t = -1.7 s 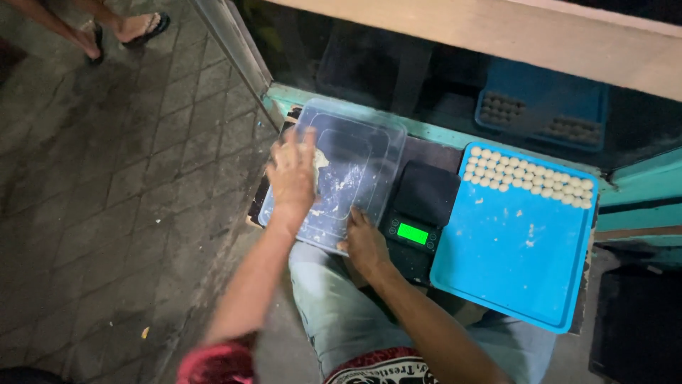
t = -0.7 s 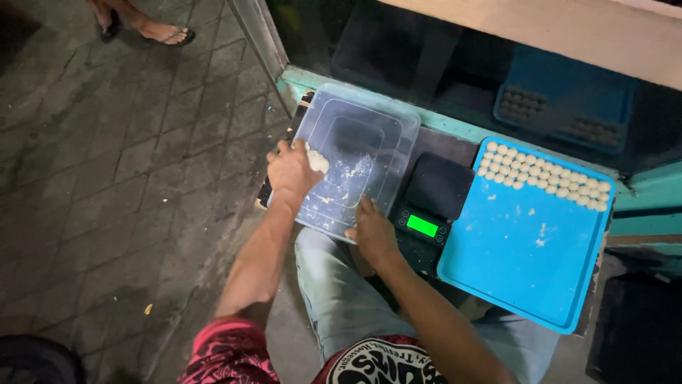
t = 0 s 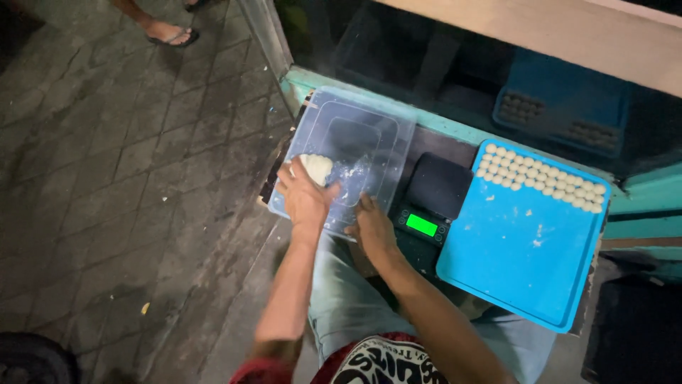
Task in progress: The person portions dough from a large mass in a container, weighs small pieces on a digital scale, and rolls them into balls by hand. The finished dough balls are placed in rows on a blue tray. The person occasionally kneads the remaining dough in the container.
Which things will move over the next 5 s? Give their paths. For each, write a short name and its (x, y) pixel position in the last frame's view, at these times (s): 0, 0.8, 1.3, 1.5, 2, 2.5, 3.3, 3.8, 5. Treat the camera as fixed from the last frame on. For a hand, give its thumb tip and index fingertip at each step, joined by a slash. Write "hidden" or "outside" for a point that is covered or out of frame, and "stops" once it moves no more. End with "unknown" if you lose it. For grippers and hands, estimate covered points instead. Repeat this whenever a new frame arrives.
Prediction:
large dough mass: (313, 170) (330, 178) (315, 186) (329, 181) (336, 185) (327, 159) (331, 174) (335, 151) (335, 175)
left hand: (331, 187)/(295, 161) (341, 202)/(318, 168) (321, 194)/(297, 180) (321, 183)/(304, 187) (343, 232)/(329, 209) (349, 237)/(340, 226) (347, 241)/(335, 223) (346, 236)/(339, 228) (343, 237)/(340, 228)
right hand: (346, 229)/(357, 203) (350, 228)/(357, 209) (348, 227)/(358, 205) (345, 228)/(357, 209) (327, 209)/(342, 182) (306, 146)/(329, 126) (302, 199)/(320, 162) (308, 124)/(321, 104) (304, 196)/(314, 162)

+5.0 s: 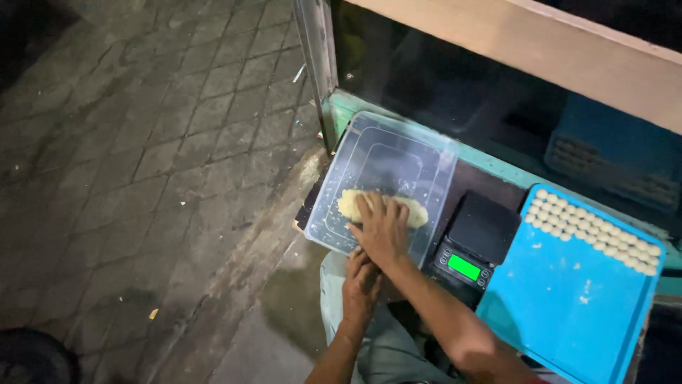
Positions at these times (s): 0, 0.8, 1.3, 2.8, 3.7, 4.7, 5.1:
large dough mass: (382, 209) (406, 203) (384, 217) (383, 218) (391, 233) (381, 222) (365, 180)
right hand: (346, 226)/(362, 193) (419, 207)/(428, 177) (365, 225)/(380, 204) (358, 225)/(362, 207) (367, 268)/(374, 237) (356, 267)/(363, 235) (351, 201)/(365, 155)

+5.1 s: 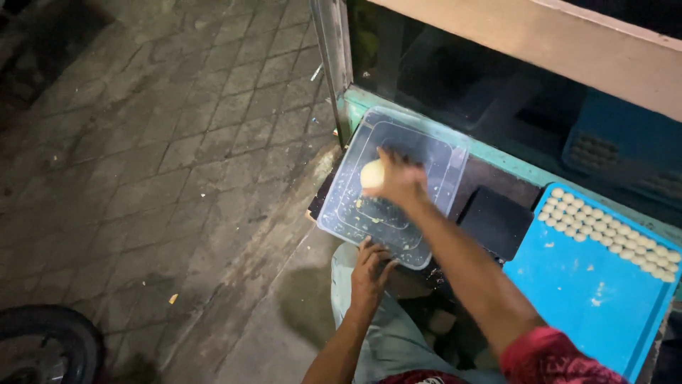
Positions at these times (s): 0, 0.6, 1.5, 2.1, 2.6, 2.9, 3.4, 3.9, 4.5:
large dough mass: (378, 175) (397, 163) (429, 177) (411, 212) (409, 209) (395, 198) (425, 183) (409, 216) (404, 212)
clear plastic container: (394, 187) (404, 177) (396, 188) (397, 189) (399, 188) (397, 187) (398, 188) (400, 177) (398, 184)
right hand: (363, 195)/(379, 150) (383, 169)/(399, 139) (446, 159)/(439, 171) (406, 206)/(427, 202) (412, 202)/(431, 191) (372, 222)/(414, 188) (437, 178)/(430, 179) (425, 224)/(447, 212) (374, 219)/(383, 191)

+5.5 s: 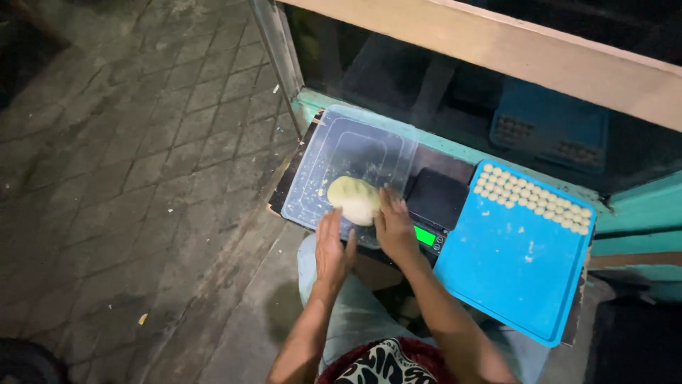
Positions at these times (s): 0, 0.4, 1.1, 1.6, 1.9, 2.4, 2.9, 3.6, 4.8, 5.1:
small dough piece: hidden hidden (378, 231) (438, 211) (437, 200) (437, 200) (437, 200) (436, 200) (411, 260) (403, 279)
left hand: (355, 234)/(344, 209) (369, 242)/(376, 202) (366, 247)/(379, 211) (371, 236)/(365, 198) (374, 259)/(370, 232) (377, 264)/(381, 247) (388, 261)/(385, 258) (438, 206)/(436, 196) (420, 274)/(433, 271) (405, 256)/(414, 252)
right hand: (376, 212)/(381, 190) (376, 225)/(387, 210) (376, 237)/(379, 230) (441, 216)/(444, 206) (449, 203)/(446, 198) (406, 305)/(402, 307) (413, 287)/(409, 288) (423, 296)/(420, 298) (417, 295)/(421, 291) (432, 280)/(433, 272)

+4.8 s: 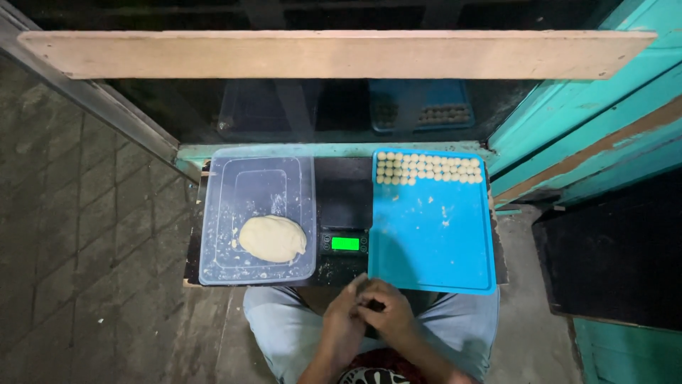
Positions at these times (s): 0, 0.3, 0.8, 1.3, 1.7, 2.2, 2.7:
small dough piece: (341, 277) (338, 300) (297, 284) (287, 278) (297, 234) (350, 213) (350, 213)
left hand: (351, 289)/(365, 277) (331, 277)/(342, 268) (298, 283)/(296, 276) (287, 281)/(285, 273) (306, 238)/(295, 222) (359, 232)/(355, 208) (368, 261)/(370, 254)
right hand: (357, 309)/(358, 304) (362, 290)/(361, 282) (303, 254)/(308, 239) (297, 247)/(301, 241) (315, 261)/(317, 257) (375, 284)/(374, 279) (390, 272)/(380, 270)

